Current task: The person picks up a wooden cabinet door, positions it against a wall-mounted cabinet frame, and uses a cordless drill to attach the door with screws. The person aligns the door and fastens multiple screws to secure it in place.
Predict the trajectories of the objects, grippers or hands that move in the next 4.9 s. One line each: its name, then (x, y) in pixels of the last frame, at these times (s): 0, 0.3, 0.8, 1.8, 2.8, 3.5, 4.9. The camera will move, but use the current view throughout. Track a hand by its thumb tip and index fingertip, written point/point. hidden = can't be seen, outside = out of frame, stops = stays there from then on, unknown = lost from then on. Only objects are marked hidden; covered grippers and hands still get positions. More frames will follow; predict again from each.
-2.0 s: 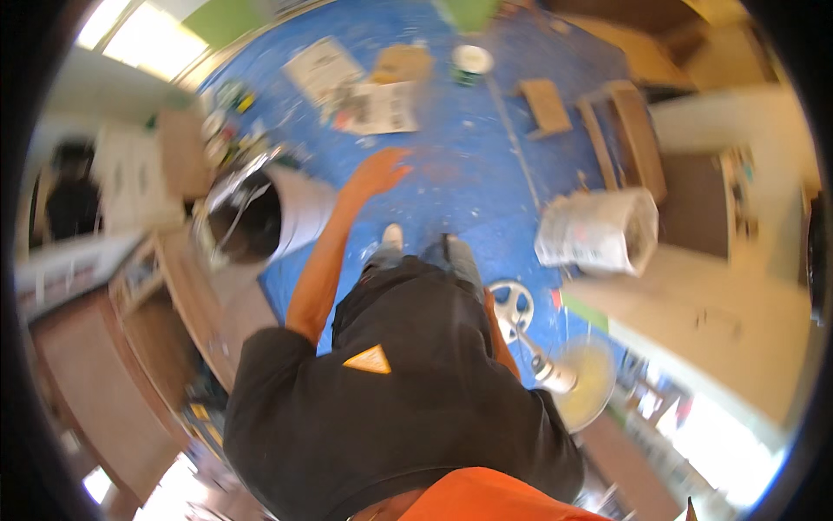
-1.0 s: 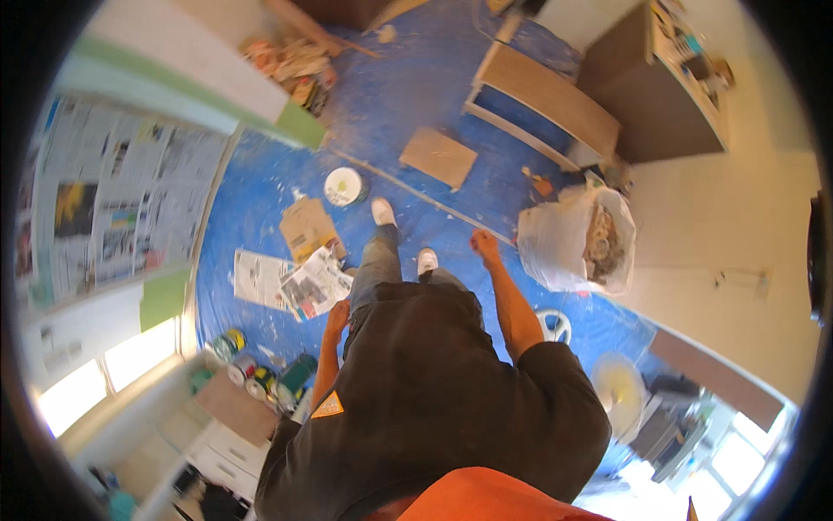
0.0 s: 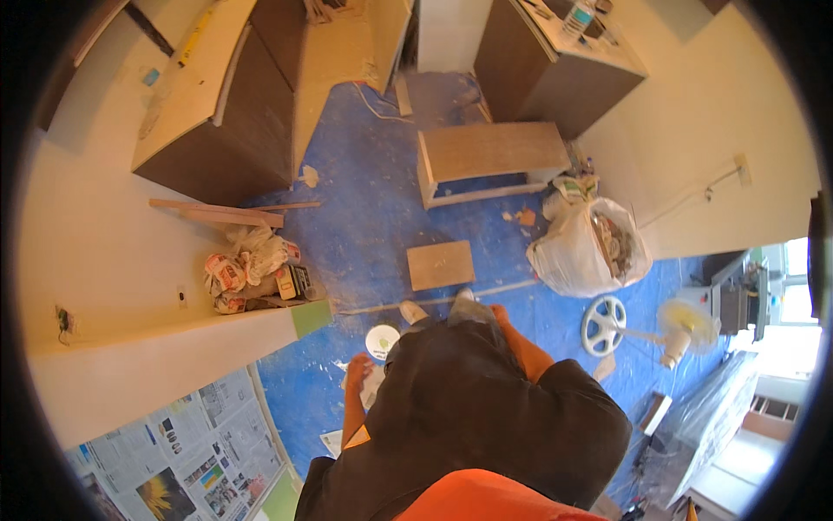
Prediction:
left hand: (363, 351)/(367, 352) (374, 352)/(375, 349) (358, 355)/(360, 352) (356, 349)/(360, 347) (289, 204)/(293, 207) (284, 81)/(284, 84) (324, 3)/(324, 4)
right hand: (482, 310)/(484, 313) (482, 304)/(486, 305) (476, 291)/(479, 293) (465, 269)/(464, 276) (397, 150)/(395, 155) (361, 85)/(361, 88) (354, 4)/(358, 4)

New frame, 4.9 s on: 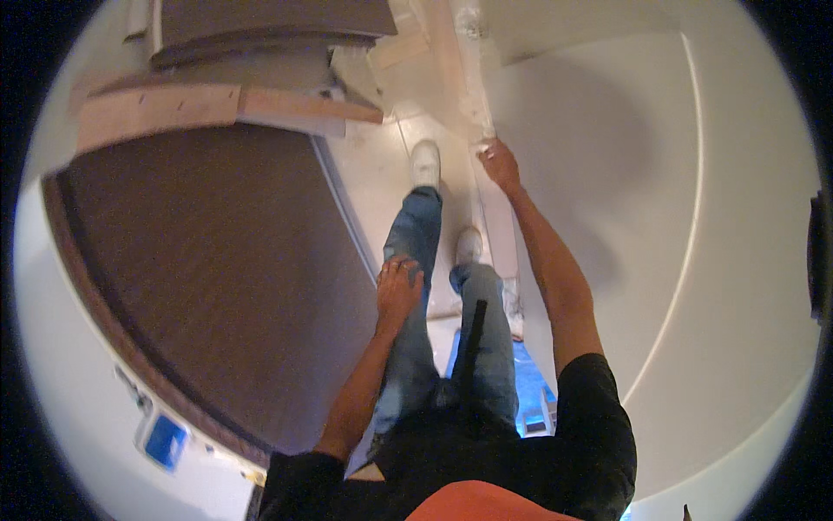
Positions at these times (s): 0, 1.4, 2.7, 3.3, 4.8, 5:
long narrow plywood plank: (466, 89) (471, 124) (448, 446) (450, 450) (510, 493) (523, 492)
left hand: (413, 267)/(410, 256) (393, 255)/(395, 246) (517, 415)/(517, 404) (511, 410)/(508, 406) (525, 467)/(524, 464) (544, 466)/(543, 463)
right hand: (476, 154)/(484, 141) (525, 191)/(483, 181) (438, 439)/(435, 428) (445, 445)/(440, 434) (500, 494)/(500, 487) (513, 493)/(514, 487)

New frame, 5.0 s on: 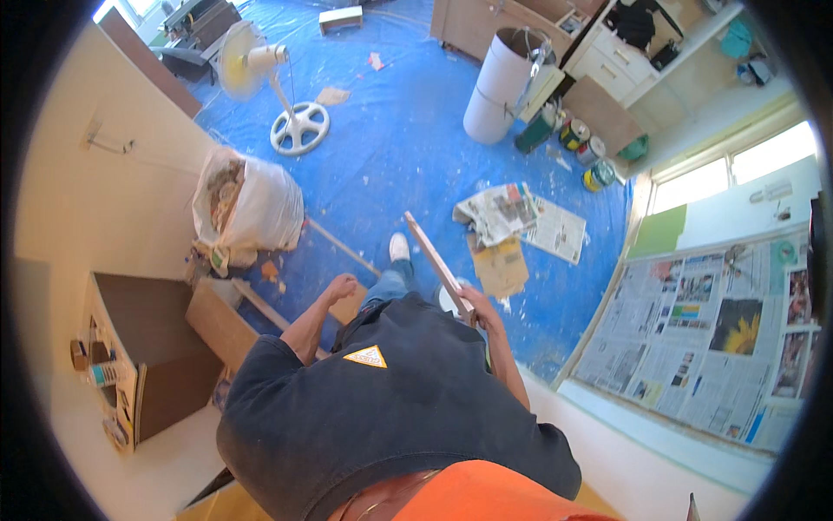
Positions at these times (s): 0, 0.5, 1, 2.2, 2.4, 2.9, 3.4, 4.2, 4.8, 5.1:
long narrow plywood plank: (439, 266) (413, 102) (378, 23) outside outside outside outside (108, 84) (63, 167) (53, 183)
left hand: (355, 283)/(358, 284) (389, 118)/(391, 126) (356, 29)/(366, 34) outside outside outside outside (118, 78)/(122, 81) (68, 163)/(70, 163) (54, 187)/(55, 186)
right hand: (458, 290)/(455, 285) (437, 116)/(432, 121) (412, 4)/(400, 17) outside outside outside (306, 4)/(305, 7) (159, 90)/(159, 94) (116, 142)/(117, 145) (87, 177)/(88, 183)

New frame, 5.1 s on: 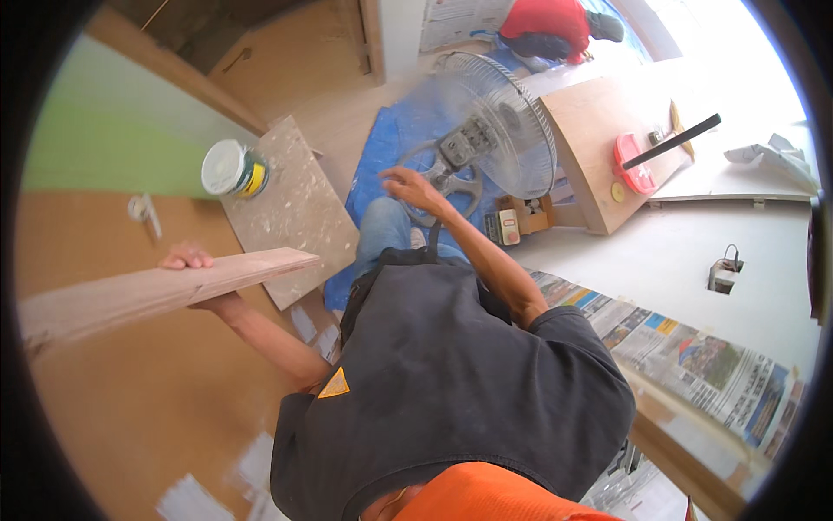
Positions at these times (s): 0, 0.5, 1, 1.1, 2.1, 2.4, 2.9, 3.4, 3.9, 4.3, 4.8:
long narrow plywood plank: (163, 289) (153, 65) (136, 30) (140, 23) (185, 26) (204, 36) (218, 37) (212, 46) (209, 42) stops
left hand: (169, 265)/(181, 260) (160, 56)/(173, 55) (172, 10)/(178, 15) (175, 4)/(179, 9) (185, 25)/(191, 26) (203, 36)/(206, 37) (211, 36)/(213, 38) (207, 46)/(210, 46) (207, 41)/(212, 41) (207, 38)/(212, 38) (210, 34)/(213, 36)
right hand: (388, 186)/(383, 178) (316, 68)/(316, 68) (279, 32)/(279, 35) (275, 28)/(275, 32) (272, 17)/(274, 23) (283, 10)/(283, 20) (281, 10)/(282, 18) (281, 10)/(283, 16) outside outside (275, 15)/(277, 17)

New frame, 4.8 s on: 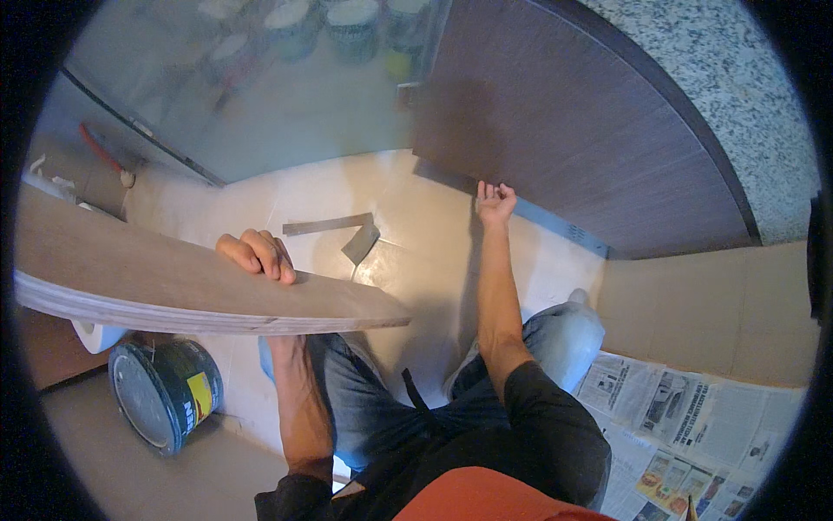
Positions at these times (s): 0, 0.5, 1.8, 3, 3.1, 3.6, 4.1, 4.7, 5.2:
long narrow plywood plank: (202, 287) (158, 251) hidden hidden hidden hidden hidden hidden hidden
left hand: (230, 274)/(252, 266) (220, 240)/(252, 250) unknown
right hand: (503, 183)/(500, 185) (507, 192)/(503, 193) (507, 435)/(472, 409) outside outside unknown

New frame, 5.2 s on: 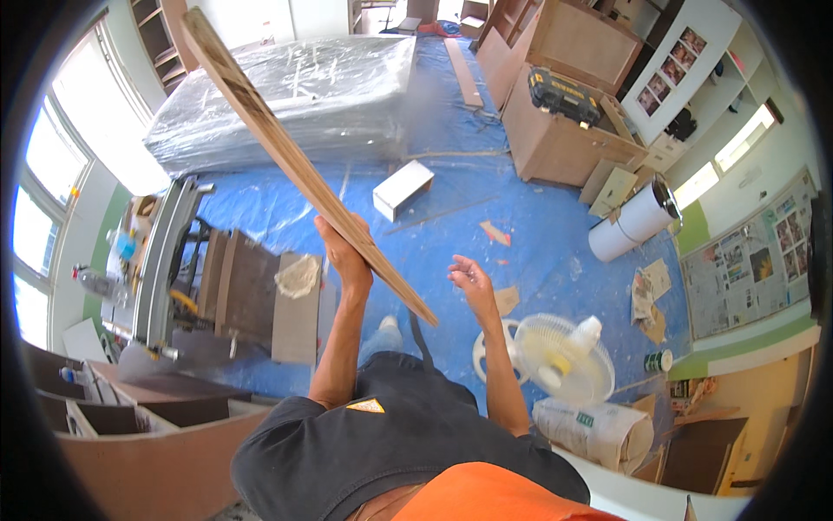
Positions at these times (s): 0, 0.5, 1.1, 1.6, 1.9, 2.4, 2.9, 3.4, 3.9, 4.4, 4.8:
long narrow plywood plank: (306, 176) (456, 58) (484, 42) (460, 20) (462, 7) (445, 1) outside outside outside stops
left hand: (317, 218)/(354, 231) (454, 81)/(469, 86) (484, 42)/(484, 48) (464, 24)/(463, 29) (464, 9)/(464, 13) (433, 6)/(434, 9) (415, 2)/(415, 5) outside (387, 2)/(385, 4) (367, 3)/(364, 2) (369, 4)/(365, 2)
right hand: (456, 276)/(455, 260) (497, 120)/(499, 119) (497, 57)/(503, 52) (473, 34)/(477, 26) (471, 19)/(475, 13) (452, 9)/(454, 4) (427, 0)/outside (409, 1)/outside (403, 2)/outside stops

